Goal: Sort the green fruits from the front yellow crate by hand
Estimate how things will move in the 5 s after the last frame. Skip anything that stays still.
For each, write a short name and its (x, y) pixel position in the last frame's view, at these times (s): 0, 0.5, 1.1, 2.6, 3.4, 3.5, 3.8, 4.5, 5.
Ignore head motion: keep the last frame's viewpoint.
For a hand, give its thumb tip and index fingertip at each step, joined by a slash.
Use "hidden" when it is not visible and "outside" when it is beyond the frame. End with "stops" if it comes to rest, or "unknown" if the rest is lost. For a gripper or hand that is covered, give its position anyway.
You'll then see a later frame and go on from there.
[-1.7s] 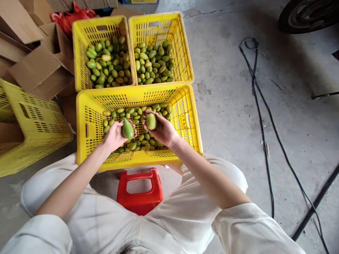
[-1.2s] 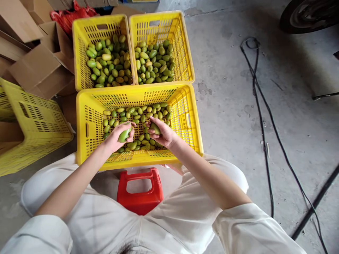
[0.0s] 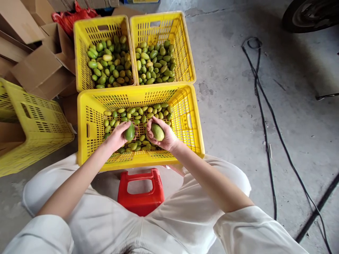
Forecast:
glossy green mango: (129, 132) (128, 133) (125, 138) (125, 124) (121, 127) (119, 132) (123, 130) (121, 131) (123, 130)
olive-green mango: (157, 132) (151, 130) (155, 129) (163, 122) (170, 120) (167, 123) (163, 122) (162, 125) (159, 118)
left hand: (132, 123)/(132, 125) (130, 122)/(133, 124) (132, 126)/(128, 129) (125, 118)/(126, 115) (126, 116)/(122, 119) (130, 121)/(122, 122) (127, 117)/(126, 120) (128, 118)/(125, 122) (132, 122)/(132, 123)
right hand: (148, 113)/(150, 126) (145, 119)/(146, 116) (151, 116)/(151, 119) (155, 112)/(159, 113) (160, 108)/(167, 112) (156, 111)/(162, 115) (157, 107)/(159, 114) (152, 116)/(159, 117) (154, 114)/(157, 113)

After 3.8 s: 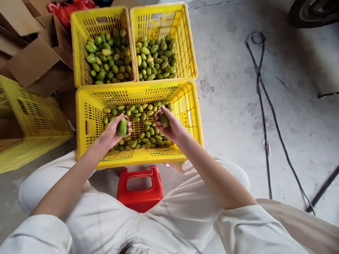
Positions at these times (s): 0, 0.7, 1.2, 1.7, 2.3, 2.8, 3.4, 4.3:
glossy green mango: (122, 128) (121, 129) (123, 127) (127, 129) (127, 130) (123, 118) (121, 128) (124, 124)
olive-green mango: (164, 120) (162, 123) (159, 115) (152, 125) (157, 122) (161, 110) (159, 113) (164, 125)
left hand: (127, 114)/(125, 118) (128, 115)/(125, 119) (132, 120)/(131, 120) (128, 123)/(130, 122) (128, 121)/(135, 120) (126, 114)/(123, 114) (124, 120)/(122, 120) (128, 121)/(128, 121)
right hand: (157, 104)/(160, 112) (153, 113)/(159, 115) (154, 111)/(157, 111) (145, 119)/(149, 120) (148, 122)/(153, 118) (154, 113)/(159, 110) (156, 110)/(156, 108) (157, 115)/(163, 117)

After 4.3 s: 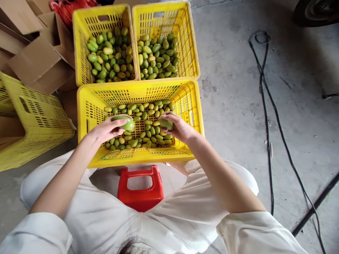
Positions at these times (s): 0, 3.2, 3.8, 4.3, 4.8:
left hand: (130, 120)/(129, 120) (122, 148)/(120, 146) (125, 145)/(125, 138) (127, 144)/(125, 139) (129, 128)/(130, 133)
right hand: (159, 114)/(165, 116) (156, 148)/(158, 145) (152, 139)/(152, 139) (143, 140)/(139, 139) (140, 125)/(138, 127)

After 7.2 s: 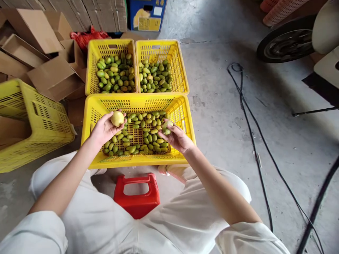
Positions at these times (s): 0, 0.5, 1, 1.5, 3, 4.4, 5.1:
pale yellow mango: (117, 119) (119, 125) (117, 126) (121, 123) (120, 127) (116, 125) (110, 118)
small green mango: (166, 129) (163, 125) (162, 121) (157, 123) (155, 128) (156, 120) (157, 124)
left hand: (115, 112)/(119, 112) (122, 116)/(123, 118) (128, 123)/(123, 121) (125, 118)/(122, 118) (119, 121)/(122, 121) (119, 116)/(120, 120) (113, 111)/(112, 112)
right hand: (166, 126)/(168, 122) (161, 113)/(157, 115) (154, 122)/(160, 116) (155, 119)/(159, 116) (156, 124)/(154, 122) (156, 113)/(154, 116) (152, 118)/(155, 118)

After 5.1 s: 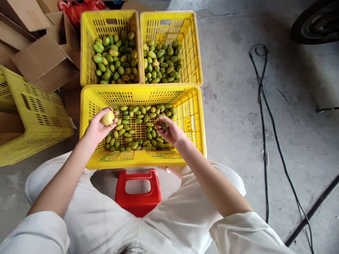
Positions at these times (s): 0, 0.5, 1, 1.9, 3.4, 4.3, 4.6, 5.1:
pale yellow mango: (108, 118) (109, 112) (110, 112) (116, 125) (114, 124) (114, 117) (119, 118) (121, 120)
small green mango: (163, 125) (164, 122) (159, 117) (159, 123) (171, 120) (176, 107) (177, 110) (170, 114)
left hand: (112, 110)/(110, 110) (105, 105)/(107, 105) (107, 107)/(110, 102) (121, 116)/(120, 117) (120, 115)/(116, 117) (111, 111)/(115, 110) (125, 117)/(124, 113) (118, 111)/(125, 114)
right hand: (158, 118)/(161, 117) (156, 122)/(162, 116) (161, 111)/(159, 109) (154, 122)/(159, 119) (166, 104)/(168, 112) (182, 97)/(176, 99) (176, 102)/(177, 98) (171, 102)/(167, 105)

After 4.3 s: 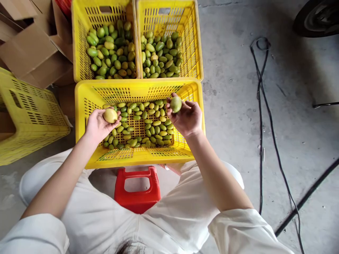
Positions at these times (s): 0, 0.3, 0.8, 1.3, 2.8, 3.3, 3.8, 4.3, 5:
pale yellow mango: (110, 116) (116, 117) (118, 118) (117, 128) (122, 133) (119, 119) (124, 127) (116, 117) (111, 121)
small green mango: (176, 104) (177, 107) (169, 112) (159, 126) (161, 128) (164, 114) (163, 121) (171, 111) (173, 119)
left hand: (107, 109)/(111, 109) (122, 115)/(121, 111) (115, 109)/(122, 112) (127, 126)/(123, 123) (129, 119)/(125, 127) (122, 112)/(120, 113) (128, 116)/(130, 128) (117, 109)/(114, 113) (116, 109)/(113, 114)
right hand: (182, 94)/(175, 96) (175, 99)/(176, 95) (170, 99)/(166, 102) (148, 122)/(153, 122) (151, 110)/(153, 125) (157, 112)/(161, 106) (157, 106)/(156, 116) (170, 101)/(172, 107) (167, 105)/(169, 108)

